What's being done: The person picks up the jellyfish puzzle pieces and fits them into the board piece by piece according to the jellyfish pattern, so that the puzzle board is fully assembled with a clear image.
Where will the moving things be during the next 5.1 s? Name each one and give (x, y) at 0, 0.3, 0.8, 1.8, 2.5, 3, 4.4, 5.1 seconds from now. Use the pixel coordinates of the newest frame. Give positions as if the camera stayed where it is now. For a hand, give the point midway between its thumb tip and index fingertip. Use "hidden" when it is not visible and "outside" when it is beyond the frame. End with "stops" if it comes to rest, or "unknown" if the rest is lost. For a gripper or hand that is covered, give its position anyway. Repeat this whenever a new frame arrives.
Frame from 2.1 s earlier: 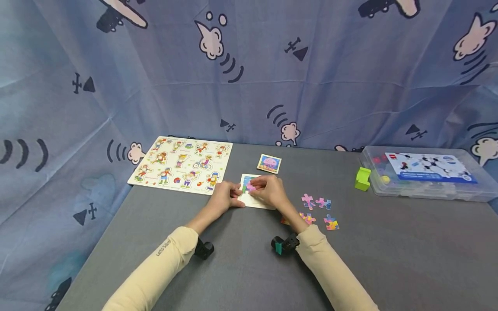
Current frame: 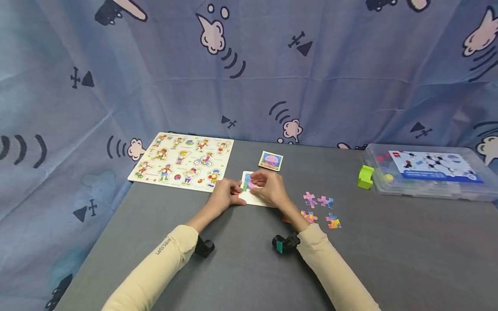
pink and purple puzzle piece: (310, 200) (310, 200) (310, 200) (310, 200) (310, 200) (310, 200) (307, 190) (294, 189)
right hand: (259, 184) (258, 184) (257, 184) (271, 180) (313, 183) (322, 194) (319, 190) (305, 189)

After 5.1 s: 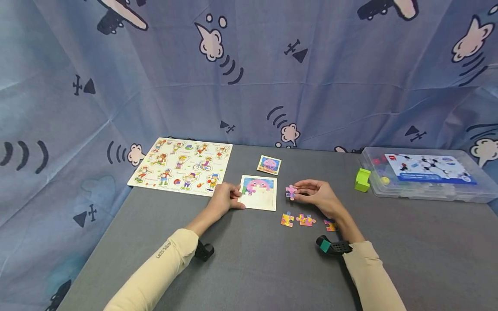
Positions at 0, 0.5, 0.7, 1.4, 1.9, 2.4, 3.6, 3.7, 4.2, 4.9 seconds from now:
pink and purple puzzle piece: (292, 192) (282, 190) (274, 189) (259, 191) stops
right hand: (303, 192) (292, 190) (286, 189) (271, 187) (269, 189) (269, 190) (285, 184) (291, 185) (319, 187) (336, 203)

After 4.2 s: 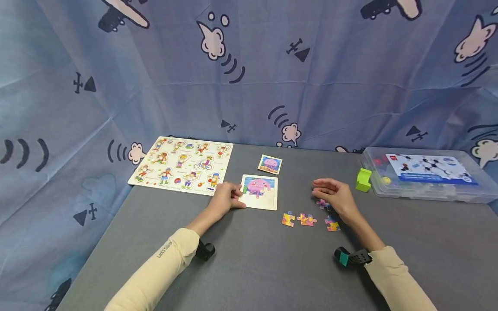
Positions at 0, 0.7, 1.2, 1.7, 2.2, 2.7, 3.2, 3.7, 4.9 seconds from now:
pink and blue puzzle piece: (323, 204) (325, 204) (324, 203) (329, 203) (325, 202) (317, 200) (307, 197) (295, 194) (272, 190)
right hand: (321, 187) (337, 203) (339, 205) (344, 202) (340, 201) (332, 199) (322, 197) (310, 194) (285, 188)

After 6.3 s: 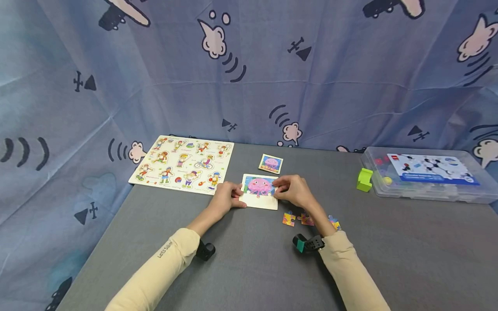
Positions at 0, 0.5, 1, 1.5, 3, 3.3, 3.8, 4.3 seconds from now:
yellow and orange corner puzzle piece: (289, 219) (289, 219) (289, 219) (289, 219) (291, 211) (289, 207) (284, 203) (271, 203)
right hand: (282, 190) (279, 188) (282, 186) (298, 194) (303, 212) (302, 206) (296, 201) (283, 200)

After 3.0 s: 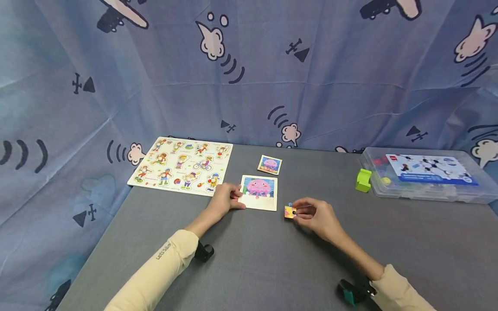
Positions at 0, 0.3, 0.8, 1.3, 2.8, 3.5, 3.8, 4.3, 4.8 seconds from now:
yellow and orange corner puzzle piece: (290, 212) (288, 208) (283, 204) (269, 203) (247, 199) stops
right hand: (302, 213) (301, 207) (295, 202) (282, 201) (258, 198) (257, 195) (270, 194) (302, 201) (319, 216)

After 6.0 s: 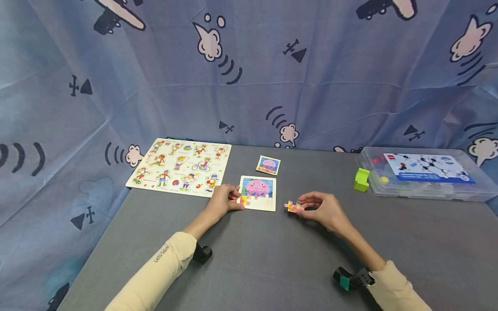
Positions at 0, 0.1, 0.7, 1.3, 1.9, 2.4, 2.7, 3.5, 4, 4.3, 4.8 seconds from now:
orange and pink edge puzzle piece: (294, 207) (293, 206) (279, 202) (265, 200) (256, 200) stops
right hand: (306, 207) (304, 206) (291, 201) (277, 198) (268, 199) (267, 199) (267, 199) (266, 197) (268, 196) (279, 196) (307, 200)

